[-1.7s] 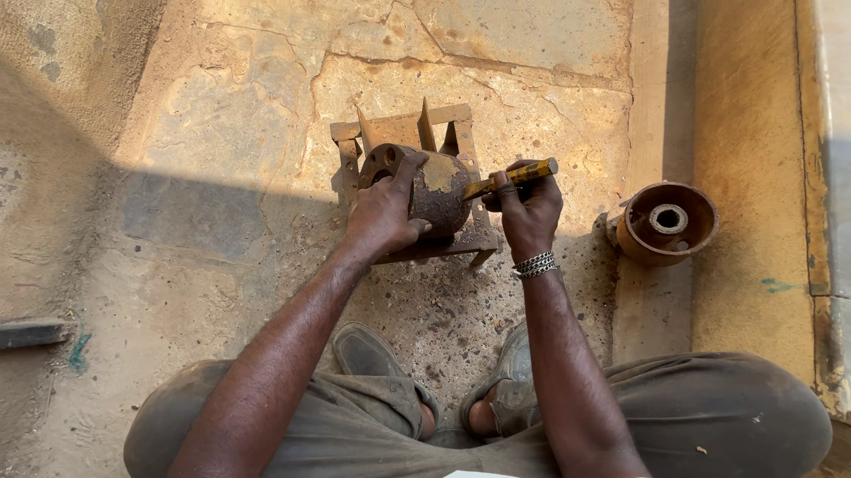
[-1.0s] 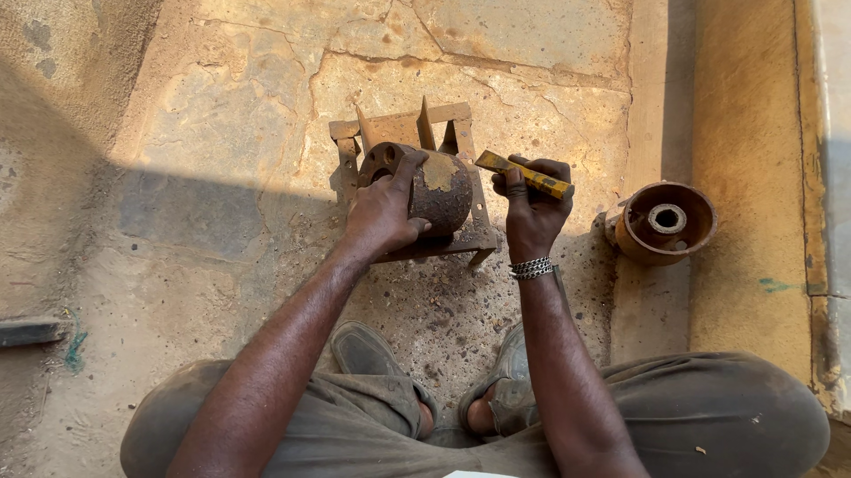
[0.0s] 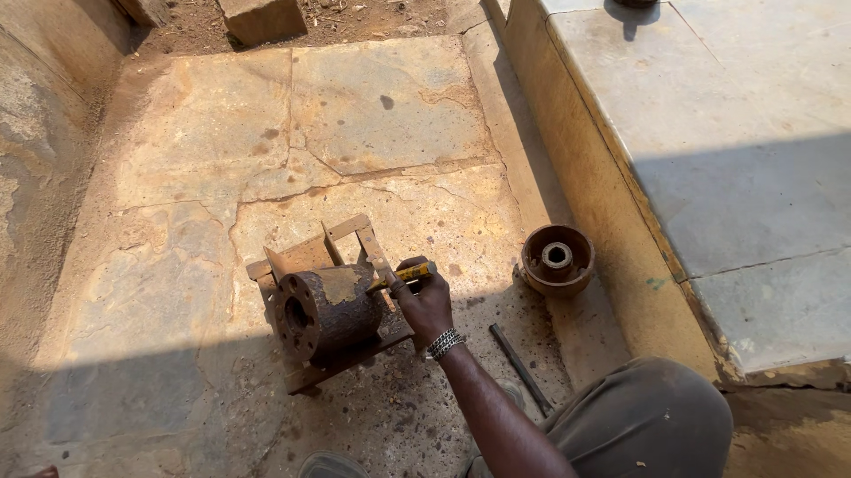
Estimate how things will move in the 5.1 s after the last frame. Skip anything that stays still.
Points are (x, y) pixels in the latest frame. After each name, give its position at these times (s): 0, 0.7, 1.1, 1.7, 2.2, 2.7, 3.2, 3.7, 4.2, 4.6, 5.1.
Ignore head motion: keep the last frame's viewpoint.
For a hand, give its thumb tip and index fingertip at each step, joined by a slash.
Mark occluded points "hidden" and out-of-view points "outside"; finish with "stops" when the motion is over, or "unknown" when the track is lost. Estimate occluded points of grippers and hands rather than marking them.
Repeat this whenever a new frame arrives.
yellow metal chisel: (402, 276) (390, 280) (377, 281) (384, 268) (392, 287) (375, 295) (403, 260) (393, 273) (393, 273) (388, 273) (385, 274)
rusty metal cylinder with bolt holes: (328, 313) (328, 313) (328, 313) (328, 313) (328, 313) (328, 313) (328, 313) (328, 313) (306, 299) stops
left hand: (105, 396)/(98, 392) (254, 397)/(250, 397) (265, 465)/(261, 459) (290, 438)/(281, 435) (307, 395)/(293, 391) (301, 399)/(286, 393) outside (100, 384)/(64, 361) (329, 325)/(279, 271) (328, 317)/(273, 268) (326, 318)/(269, 271)
right hand: (392, 276)/(401, 271) (383, 281)/(390, 272) (370, 283)/(374, 274) (375, 266)/(379, 259) (381, 286)/(385, 283) (371, 292)/(373, 288) (394, 259)/(398, 255) (382, 270)/(387, 264) (378, 268)/(381, 263) stops

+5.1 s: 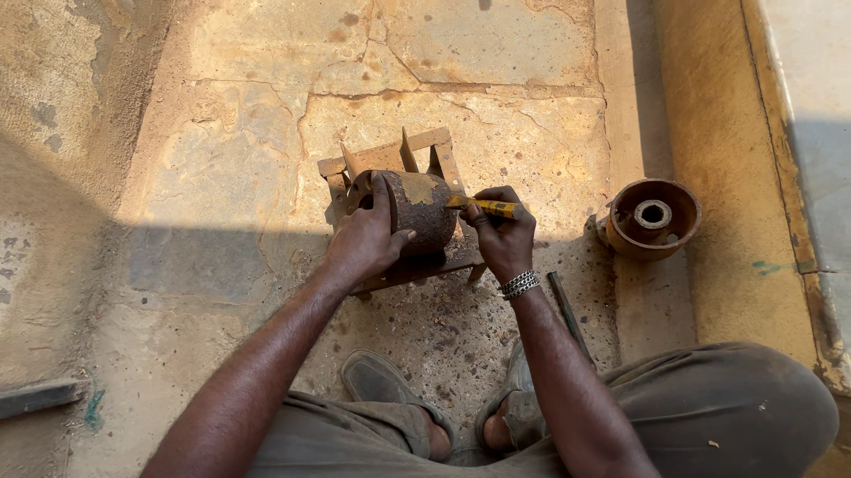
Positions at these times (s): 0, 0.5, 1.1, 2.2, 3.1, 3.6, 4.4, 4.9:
yellow metal chisel: (484, 206) (497, 194) (489, 202) (499, 195) (485, 203) (507, 193) (507, 193) (487, 214)
right hand: (476, 200)/(482, 192) (477, 195)/(480, 188) (483, 195)/(489, 189) (482, 195)/(486, 189) (478, 196)/(483, 189) (491, 192)/(497, 185) (493, 193)/(497, 187) (479, 205)/(482, 201)

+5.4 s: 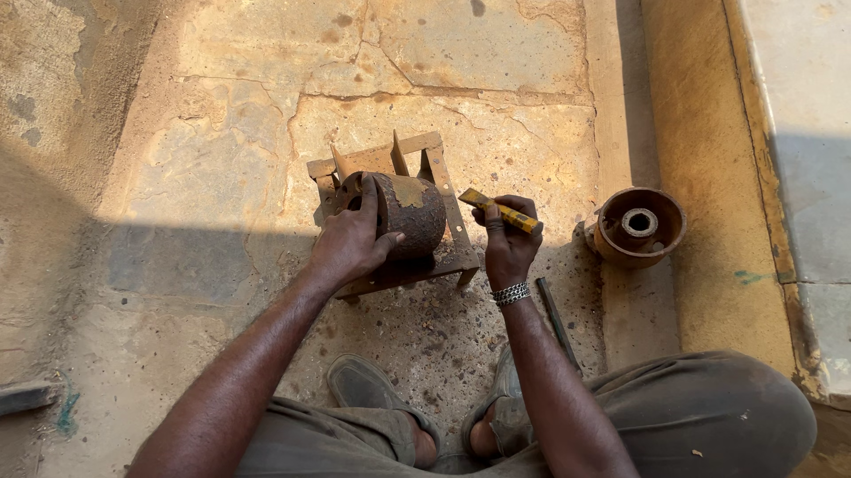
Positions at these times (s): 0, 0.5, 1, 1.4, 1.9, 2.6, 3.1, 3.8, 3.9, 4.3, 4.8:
yellow metal chisel: (501, 211) (501, 208) (471, 223) (488, 211) (467, 225) (465, 228) (494, 205) (468, 219) (473, 222) (490, 210) (473, 217)
right hand: (483, 209)/(487, 204) (489, 207)/(491, 203) (467, 212)/(469, 208) (475, 210)/(476, 205) (458, 216)/(463, 211) (459, 219)/(461, 216) (479, 203)/(483, 196) (460, 213)/(461, 208) (459, 213)/(461, 208) (472, 206)/(475, 201) (459, 210)/(463, 206)

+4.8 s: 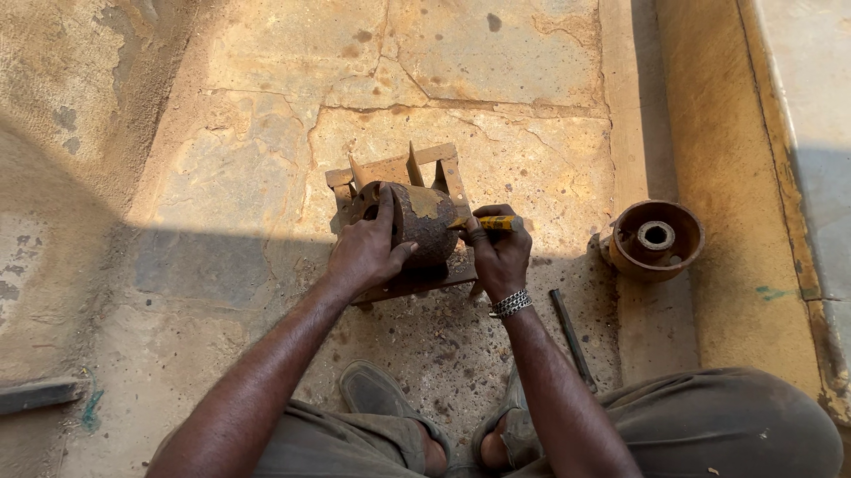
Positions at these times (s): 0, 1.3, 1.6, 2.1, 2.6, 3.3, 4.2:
yellow metal chisel: (485, 223) (482, 230) (473, 231) (492, 222) (476, 227) (487, 221) (499, 205)

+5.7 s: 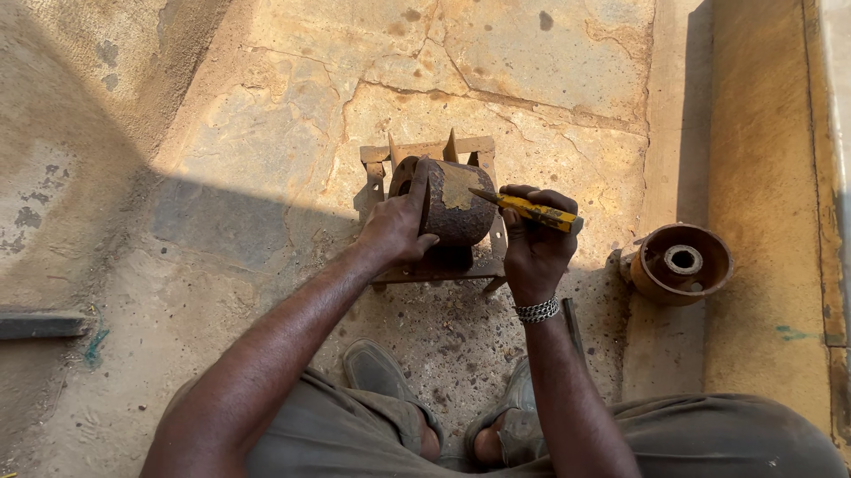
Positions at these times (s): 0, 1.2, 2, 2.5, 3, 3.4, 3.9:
yellow metal chisel: (525, 208) (506, 219) (504, 222) (504, 211) (497, 208) (505, 212) (498, 207)
right hand: (504, 210)/(526, 194) (482, 218)/(499, 209) (480, 223)/(491, 209) (488, 218)/(529, 184) (491, 211)/(531, 194) (495, 221)/(530, 212) (498, 209)/(532, 193)

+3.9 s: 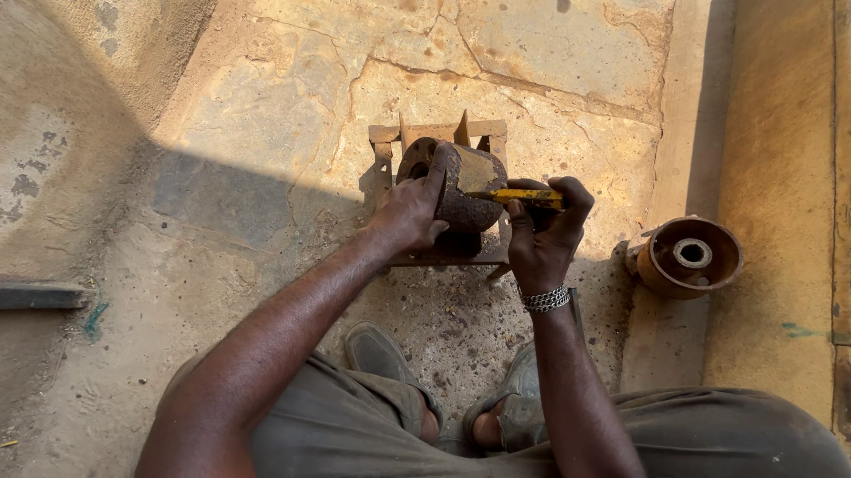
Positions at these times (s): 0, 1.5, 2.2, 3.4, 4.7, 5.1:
yellow metal chisel: (516, 197) (515, 203) (536, 200) (529, 208) (525, 201) (531, 205)
right hand: (515, 198)/(552, 183) (514, 198)/(548, 189) (527, 205)/(565, 201) (530, 203)/(566, 193) (518, 207)/(567, 185) (540, 204)/(576, 193)

